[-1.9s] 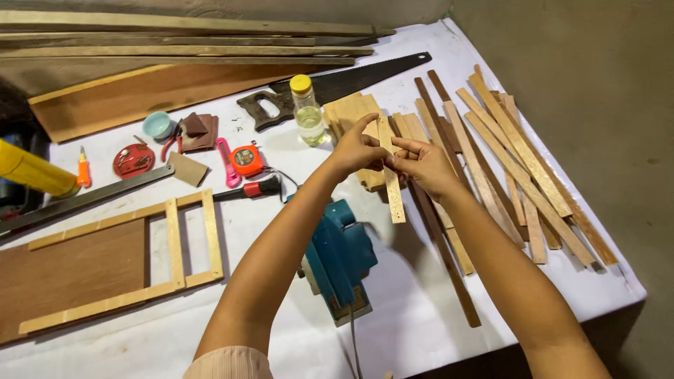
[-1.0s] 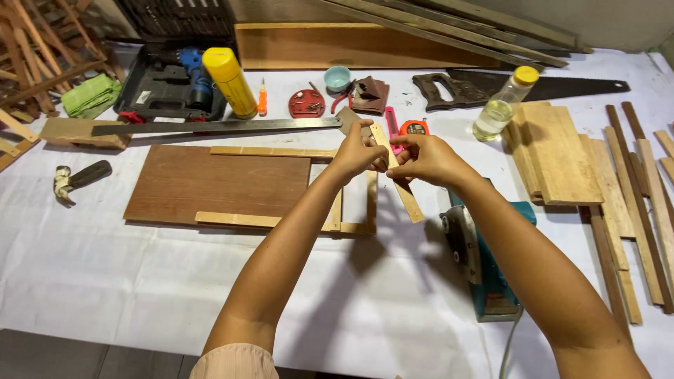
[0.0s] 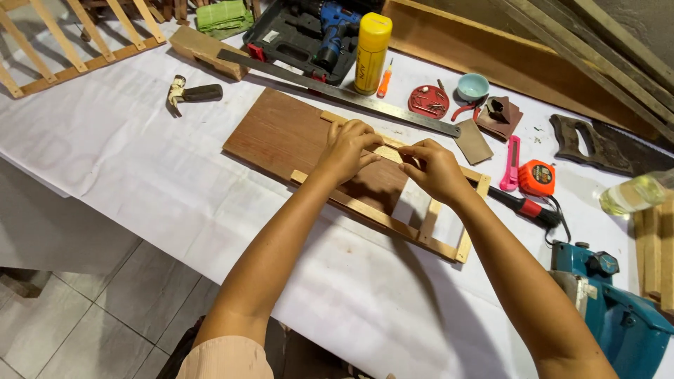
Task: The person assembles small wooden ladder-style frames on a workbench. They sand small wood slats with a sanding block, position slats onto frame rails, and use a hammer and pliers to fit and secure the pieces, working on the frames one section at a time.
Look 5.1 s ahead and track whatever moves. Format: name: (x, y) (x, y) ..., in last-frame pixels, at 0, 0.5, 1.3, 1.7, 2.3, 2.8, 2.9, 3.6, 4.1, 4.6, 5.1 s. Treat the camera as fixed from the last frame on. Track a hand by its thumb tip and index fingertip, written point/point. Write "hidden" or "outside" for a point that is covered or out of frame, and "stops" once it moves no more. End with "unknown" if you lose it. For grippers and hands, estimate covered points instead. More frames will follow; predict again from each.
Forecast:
short thin wooden slat: (394, 156) (302, 125) (255, 114) (225, 110) (170, 114) stops
claw hammer with black handle: (192, 95) (192, 95) (192, 95) (192, 95) (192, 95) (187, 83) (189, 78) (189, 67) stops
tan piece of sandpaper: (473, 142) (473, 142) (473, 142) (473, 142) (473, 142) (473, 142) (473, 142) (473, 142) (473, 142) (473, 142) (457, 124)
left hand: (380, 159)/(379, 146) (280, 124)/(283, 111) (228, 109)/(234, 99) (196, 103)/(205, 96) (141, 100)/(147, 96) (168, 84)/(174, 70) (168, 78)/(175, 65) (162, 63)/(169, 46) (207, 69)/(211, 57) (319, 106)/(327, 96) (437, 122)/(447, 110)
right hand: (401, 167)/(400, 151) (300, 133)/(297, 118) (251, 117)/(248, 105) (215, 109)/(215, 100) (158, 100)/(168, 98) (168, 77)/(161, 61) (165, 72)/(160, 56) (166, 60)/(164, 43) (215, 72)/(213, 51) (333, 112)/(337, 94) (455, 122)/(465, 105)

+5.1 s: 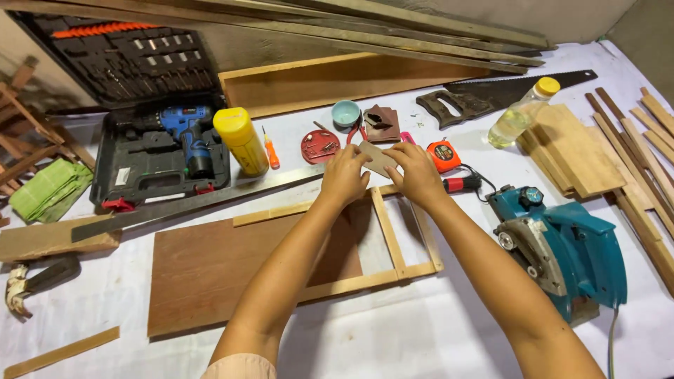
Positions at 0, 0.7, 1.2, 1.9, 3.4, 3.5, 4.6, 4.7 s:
short thin wooden slat: (62, 353) (62, 353) (62, 353) (62, 353) (71, 365) (82, 356) (81, 350) (83, 350)
tan piece of sandpaper: (376, 159) (383, 167) (384, 159) (249, 236) (124, 296) (128, 294) (115, 302) (117, 308)
left hand: (366, 175)/(368, 159) (373, 147)/(375, 142) (373, 144)/(376, 138) (217, 239)/(221, 231) (78, 329)/(80, 315) (82, 321)/(81, 311) (64, 351)/(57, 323) (66, 355)/(55, 318)
right hand: (386, 170)/(385, 151) (386, 154)/(384, 141) (392, 149)/(391, 136) (221, 281)/(223, 258) (68, 343)/(76, 328) (66, 345)/(74, 327) (62, 342)/(51, 326) (65, 351)/(53, 333)

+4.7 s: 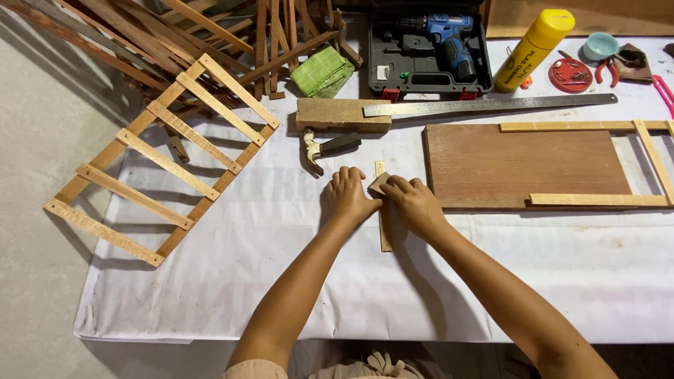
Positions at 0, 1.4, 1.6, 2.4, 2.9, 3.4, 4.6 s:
short thin wooden slat: (383, 207) (384, 205) (383, 209) (383, 204) (380, 198) (380, 186) (381, 166)
tan piece of sandpaper: (381, 185) (378, 192) (374, 175) (372, 161) (374, 161) (376, 164) (377, 188)
left hand: (381, 206)/(361, 177) (380, 214)/(358, 160) (373, 218)/(359, 161) (387, 241)/(372, 163) (382, 243)/(367, 168) (381, 226)/(359, 156) (377, 217)/(363, 152)
right hand: (393, 200)/(383, 184) (393, 209)/(380, 191) (388, 196)/(376, 174) (386, 177)/(375, 161) (392, 173)/(375, 159) (391, 181)/(378, 162) (391, 205)/(377, 186)

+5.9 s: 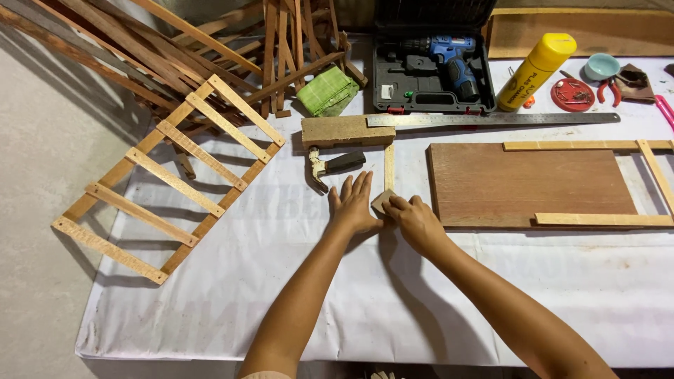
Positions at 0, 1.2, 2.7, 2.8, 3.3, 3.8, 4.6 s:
short thin wooden slat: (390, 181) (395, 189) (397, 198) stops
tan piece of sandpaper: (384, 203) (390, 164) (400, 182) (398, 189) (390, 166) (391, 172) (389, 158)
left hand: (384, 232)/(369, 172) (398, 220)/(370, 165) (392, 223)/(399, 209) (387, 226)/(399, 212) (393, 228)/(405, 215) (381, 226)/(398, 215) (399, 233)/(396, 213)
right hand: (403, 216)/(386, 202) (408, 177)/(391, 161) (417, 195)/(401, 182) (413, 202)/(399, 188) (409, 177)/(391, 164) (410, 186)/(393, 170) (406, 168)/(389, 155)

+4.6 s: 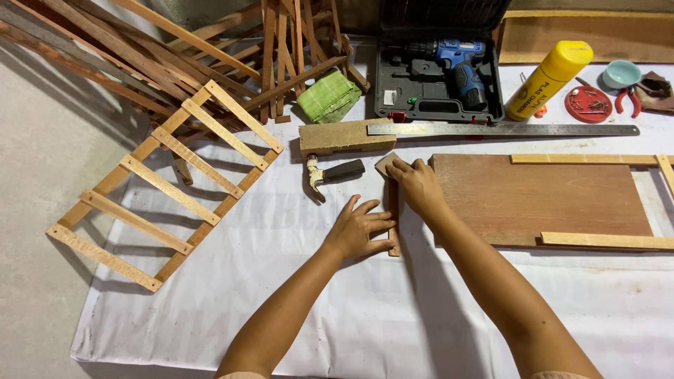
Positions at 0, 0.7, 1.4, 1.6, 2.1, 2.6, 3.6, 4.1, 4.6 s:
short thin wooden slat: (393, 211) (392, 213) (388, 201) (386, 201) (389, 200) (388, 193) (388, 188) stops
tan piece of sandpaper: (389, 165) (389, 168) (382, 181) (381, 188) (384, 186) (387, 220) (389, 224) (388, 220) (391, 208)
left hand: (395, 245)/(393, 223) (395, 262)/(389, 227) (387, 243)/(383, 239) (384, 239)/(381, 238) (386, 240)/(382, 239) (383, 236)/(376, 223) (388, 252)/(390, 183) (387, 249)/(390, 184) (393, 245)/(389, 186)
right hand: (406, 175)/(389, 162) (406, 178)/(391, 166) (398, 192)/(384, 179) (398, 200)/(384, 187) (399, 199)/(385, 186) (404, 235)/(386, 221) (406, 241)/(391, 225) (404, 236)/(390, 220) (410, 219)/(395, 208)

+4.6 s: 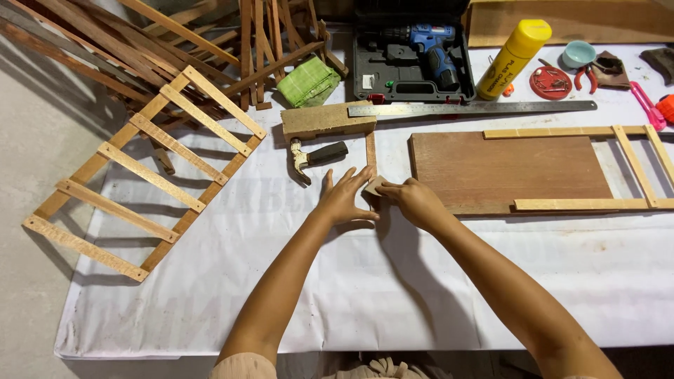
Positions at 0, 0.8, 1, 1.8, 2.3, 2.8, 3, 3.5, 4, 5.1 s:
short thin wooden slat: (372, 168) (374, 190) (366, 192) (357, 190) (356, 193) (362, 191) (370, 193) (367, 190) (347, 193) (359, 192)
tan piece of sandpaper: (375, 187) (379, 183) (367, 188) (366, 186) (365, 188) (370, 185) (343, 190) (345, 188) (352, 175) (375, 187)
left hand: (378, 224)/(372, 168) (351, 197)/(357, 191) (345, 197)/(352, 190) (339, 194)/(348, 188) (338, 198)/(349, 191) (324, 200)/(330, 190) (329, 200)/(331, 192) (326, 201)/(326, 191) (315, 197)/(315, 193) (344, 198)/(342, 191)
right hand: (393, 198)/(379, 188) (393, 194)/(380, 183) (386, 207)/(370, 188) (372, 215)/(367, 186) (375, 217)/(366, 189) (377, 201)/(375, 196) (349, 213)/(346, 198) (349, 222)/(341, 186) (365, 191)/(355, 175) (388, 204)/(377, 191)

